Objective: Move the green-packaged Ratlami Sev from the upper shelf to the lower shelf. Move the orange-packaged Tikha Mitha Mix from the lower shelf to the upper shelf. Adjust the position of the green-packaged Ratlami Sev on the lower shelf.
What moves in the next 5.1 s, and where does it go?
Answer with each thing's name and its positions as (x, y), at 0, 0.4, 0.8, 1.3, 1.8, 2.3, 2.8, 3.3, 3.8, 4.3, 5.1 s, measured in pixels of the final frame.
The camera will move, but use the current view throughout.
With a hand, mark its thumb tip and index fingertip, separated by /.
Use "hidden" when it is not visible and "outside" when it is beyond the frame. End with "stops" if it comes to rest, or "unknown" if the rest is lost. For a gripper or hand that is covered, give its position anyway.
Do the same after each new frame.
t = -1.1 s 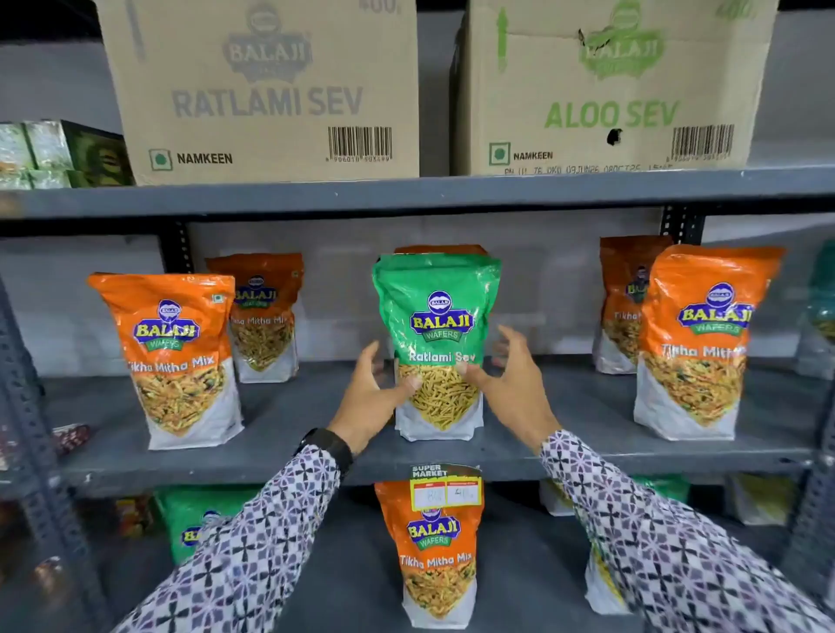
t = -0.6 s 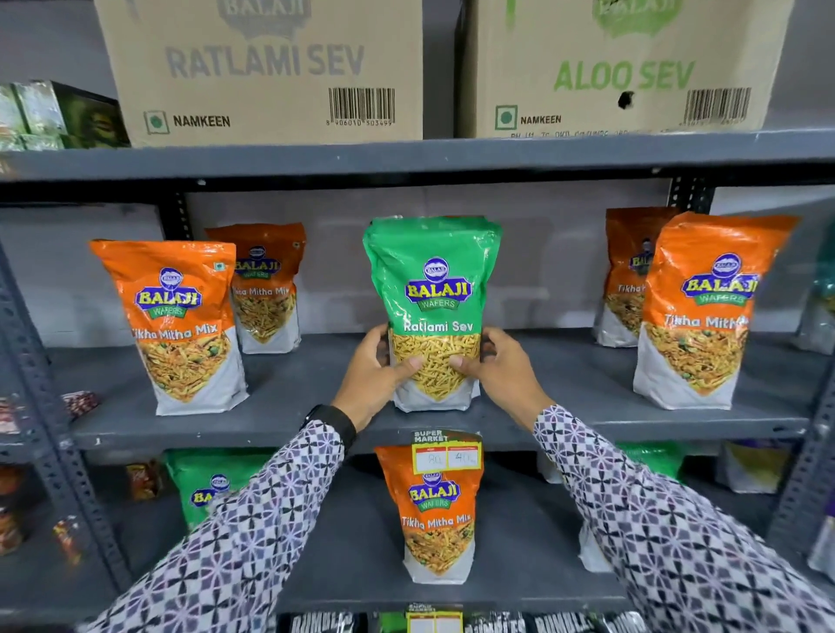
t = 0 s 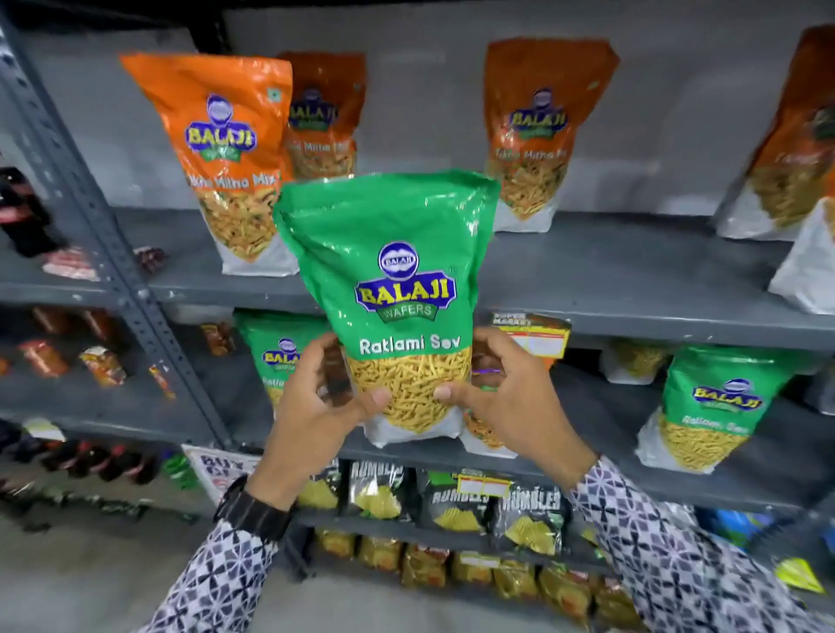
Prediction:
green Ratlami Sev pouch: (402, 305) (384, 392) (384, 383) (389, 386) stops
orange Tikha Mitha Mix pouch: (485, 389) (485, 389) (485, 389) (485, 389) (496, 387) (499, 410) (523, 447) (573, 173) (536, 174) (533, 171) (533, 193)
left hand: (388, 391)/(357, 336) (372, 447)/(352, 407) (381, 422)/(351, 405) (371, 449)/(359, 439) (484, 416)/(454, 387) (488, 443)/(479, 433) (500, 487)/(498, 479) (542, 248)/(533, 220) (526, 213)/(519, 197) (507, 221)/(492, 200) (388, 437)/(360, 412)
right hand: (438, 391)/(454, 343) (397, 448)/(418, 413) (403, 422)/(414, 392) (424, 433)/(441, 404) (504, 423)/(531, 398) (516, 436)/(533, 438) (547, 489)/(552, 480) (614, 244)/(620, 231) (571, 205)/(571, 209) (586, 224)/(600, 205) (423, 439)/(435, 398)

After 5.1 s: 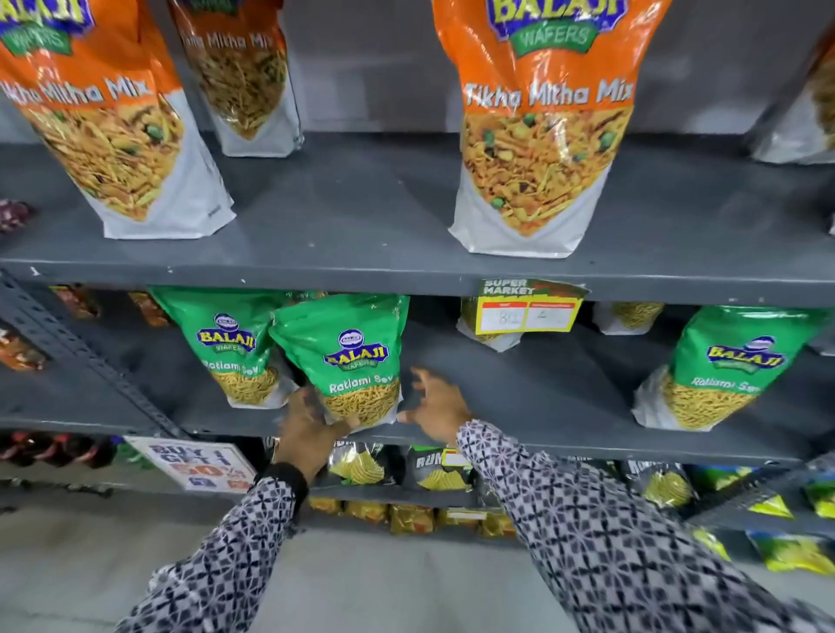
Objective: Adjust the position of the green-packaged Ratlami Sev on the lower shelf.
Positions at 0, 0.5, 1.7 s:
green Ratlami Sev pouch: (352, 359) (398, 358) (488, 365)
left hand: (360, 425)/(325, 395) (394, 416)/(373, 381) (470, 417)/(454, 385)
right hand: (401, 422)/(413, 371) (422, 413)/(431, 384) (502, 420)/(518, 400)

